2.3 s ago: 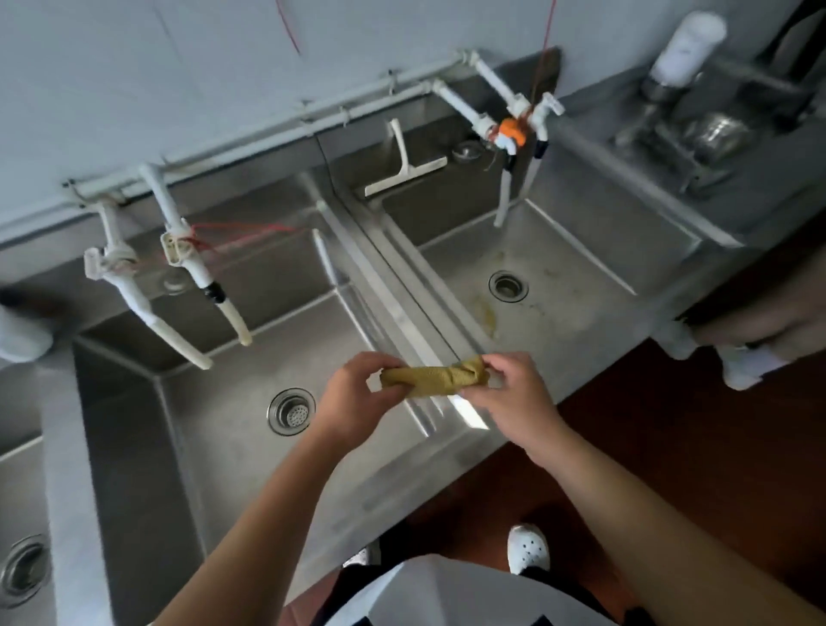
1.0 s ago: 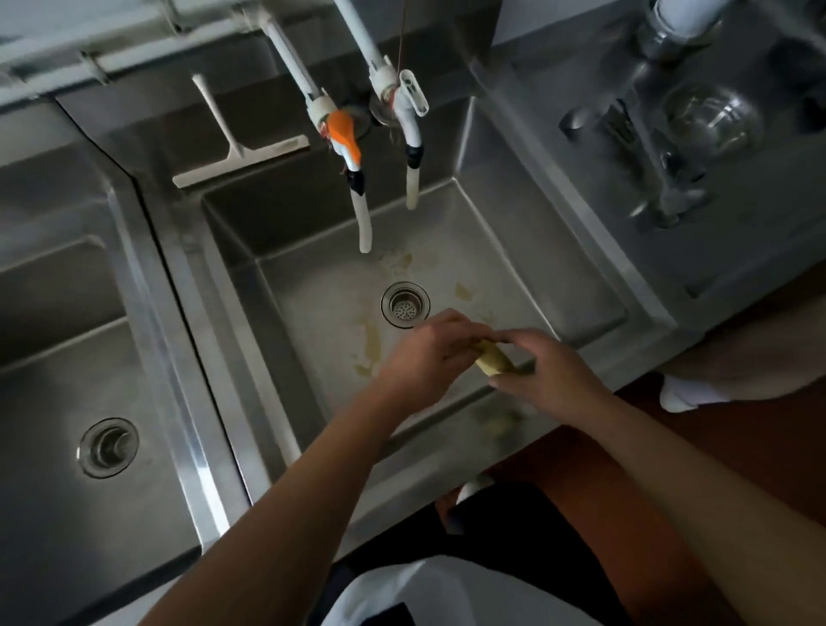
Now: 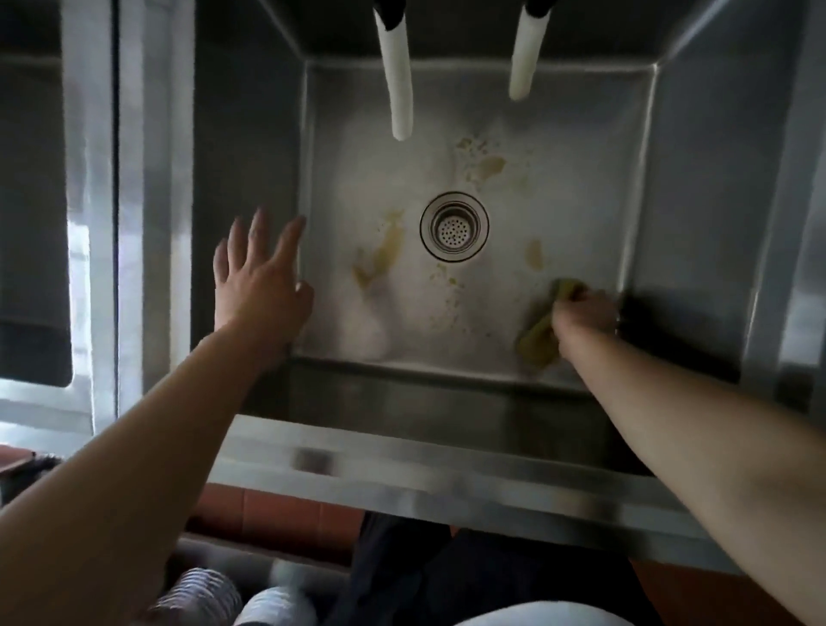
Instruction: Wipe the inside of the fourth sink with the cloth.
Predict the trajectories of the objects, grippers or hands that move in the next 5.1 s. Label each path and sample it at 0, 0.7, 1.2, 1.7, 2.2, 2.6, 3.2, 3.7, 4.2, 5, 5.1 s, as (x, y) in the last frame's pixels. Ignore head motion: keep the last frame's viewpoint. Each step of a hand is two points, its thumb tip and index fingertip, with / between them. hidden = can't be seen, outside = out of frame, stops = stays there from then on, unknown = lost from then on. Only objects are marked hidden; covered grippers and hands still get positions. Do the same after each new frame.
mustard-yellow cloth: (545, 328) (516, 219) (497, 157) (506, 180) (410, 159) (477, 194) (389, 229) (371, 150) (362, 263) (555, 234) (576, 311)
left hand: (306, 281)/(295, 213) (376, 331)/(321, 293) (382, 332)/(321, 293) (381, 327)/(322, 293) (381, 326)/(323, 291) (379, 328)/(322, 291) (377, 329)/(321, 290) (378, 328)/(321, 290) (371, 330)/(318, 291) (392, 329)/(325, 292) (392, 327)/(324, 290)
right hand: (568, 293)/(578, 299) (516, 196)/(515, 184) (503, 165)/(499, 151) (509, 160)/(504, 148) (412, 173)/(410, 167) (469, 164)/(462, 157) (404, 262)/(394, 264) (389, 157)/(381, 144) (392, 295)/(383, 302) (574, 249)/(564, 246) (596, 321)/(584, 317)

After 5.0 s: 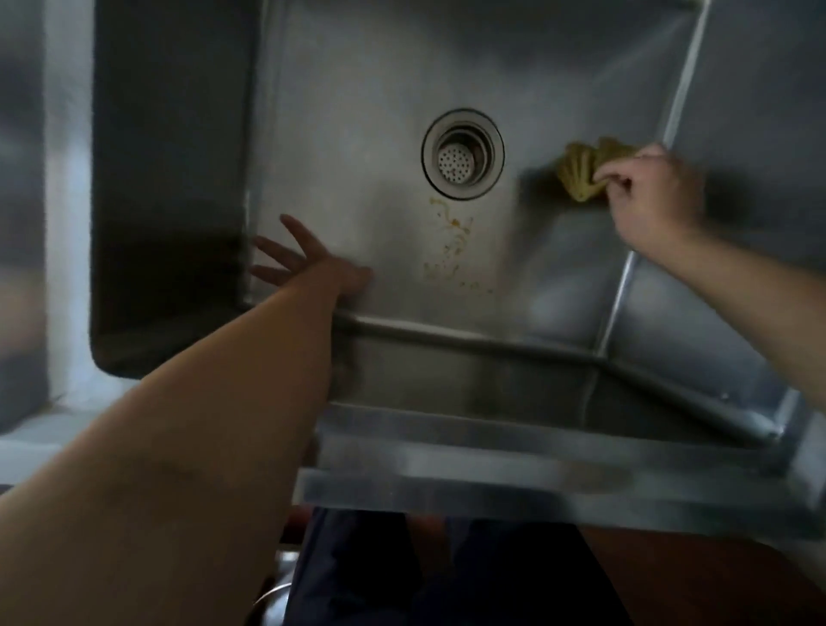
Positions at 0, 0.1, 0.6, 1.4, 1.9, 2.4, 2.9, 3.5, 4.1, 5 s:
mustard-yellow cloth: (590, 168) (590, 262) (521, 289) (447, 285) (441, 161) (493, 315) (436, 155) (462, 70) (456, 189) outside
left hand: (377, 273)/(286, 217) (378, 270)/(284, 214) (378, 268)/(281, 214) (379, 265)/(284, 211) (379, 266)/(281, 212) (381, 266)/(283, 211) (379, 266)/(280, 210) (379, 265)/(282, 208) (324, 225)/(288, 191) outside/(594, 531)
right hand: (612, 187)/(595, 184) (614, 274)/(596, 270) (551, 280)/(539, 277) (446, 297)/(448, 275) (459, 152)/(459, 160) (500, 320)/(497, 309) (452, 143)/(463, 143) (459, 92)/(472, 64) (479, 199)/(449, 184) outside

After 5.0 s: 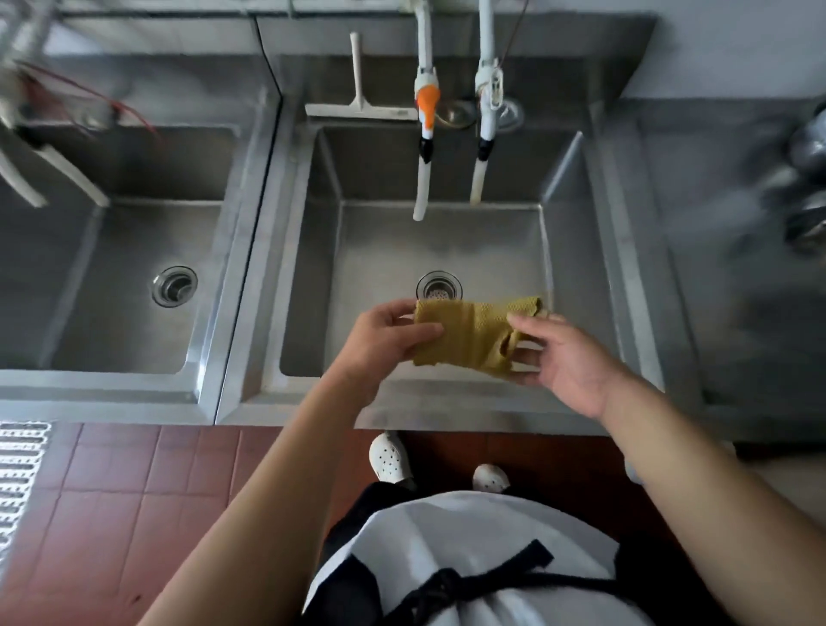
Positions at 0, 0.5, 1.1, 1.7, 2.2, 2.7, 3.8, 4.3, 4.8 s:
mustard-yellow cloth: (472, 334) (534, 385) (542, 326) (501, 252) (542, 219) (541, 303) (464, 313) (344, 334) (365, 349)
left hand: (441, 331)/(439, 316) (519, 384)/(522, 361) (532, 332)/(538, 323) (493, 243)/(503, 252) (544, 242)/(537, 223) (540, 326)/(546, 310) (440, 318)/(461, 309) (355, 371)/(338, 341) (392, 361)/(368, 358)
right hand: (504, 324)/(499, 324) (554, 416)/(550, 386) (567, 317)/(563, 310) (586, 241)/(594, 214) (590, 238)/(596, 212) (589, 240)/(595, 208) (494, 370)/(489, 364) (492, 375)/(492, 378) (497, 371)/(496, 376)

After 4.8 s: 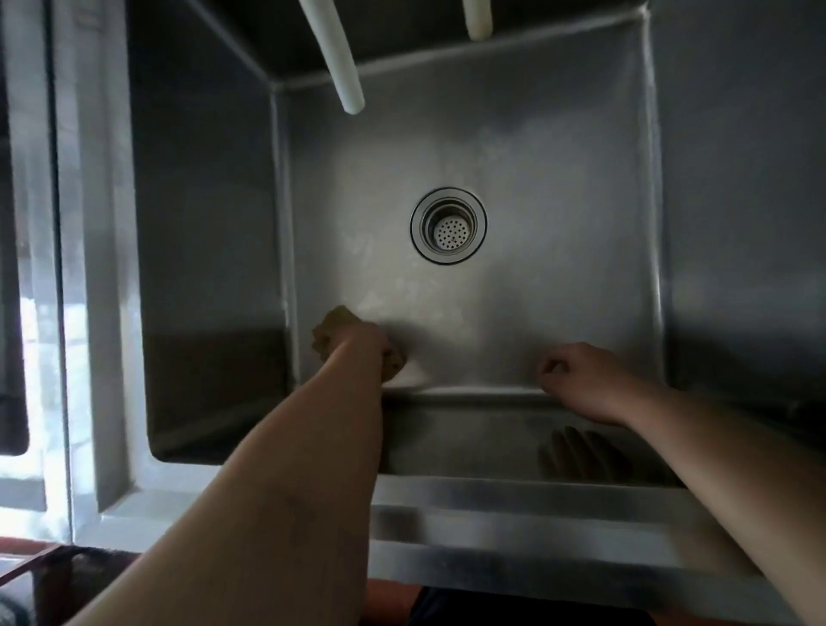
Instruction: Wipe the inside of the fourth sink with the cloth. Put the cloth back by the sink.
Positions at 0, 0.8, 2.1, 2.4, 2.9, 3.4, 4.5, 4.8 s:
mustard-yellow cloth: (343, 330) (296, 143) (512, 338) outside hidden outside outside outside
left hand: (384, 345)/(352, 340) (352, 156)/(323, 156) (472, 360)/(522, 316) outside/(784, 599) unknown
right hand: (543, 382)/(541, 389) (557, 323)/(581, 262) (645, 442)/(671, 317) outside unknown

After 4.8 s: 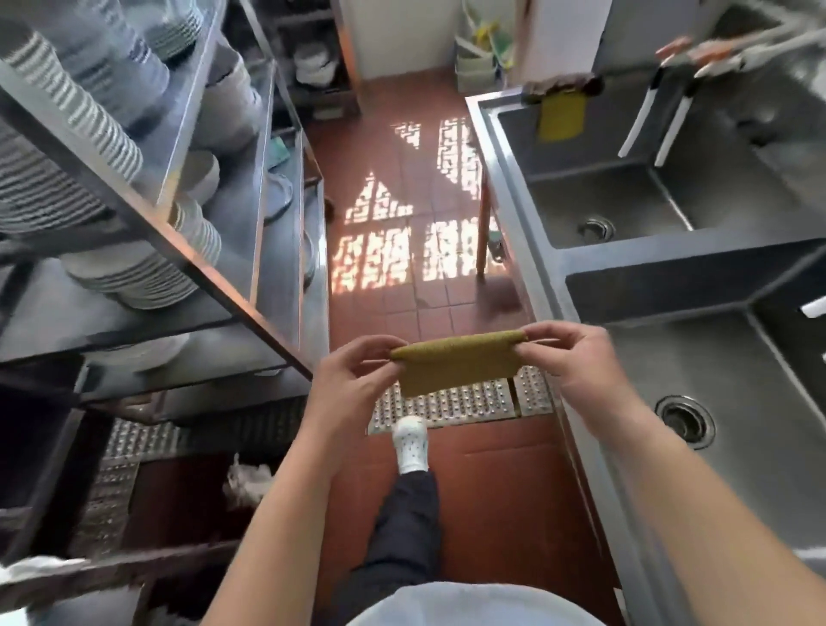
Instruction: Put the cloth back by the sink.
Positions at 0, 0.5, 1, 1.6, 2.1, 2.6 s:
mustard-yellow cloth: (460, 360) (471, 114) (514, 60) (527, 23) (544, 26) (573, 56)
left hand: (403, 363)/(406, 344) (431, 106)/(440, 86) (495, 44)/(504, 35) (539, 8)/(541, 15) (544, 15)/(549, 15) (567, 45)/(564, 46)
right hand: (512, 346)/(510, 335) (513, 125)/(513, 108) (539, 74)/(540, 65) (529, 24)/(537, 19) (564, 25)/(565, 23) (601, 42)/(603, 49)

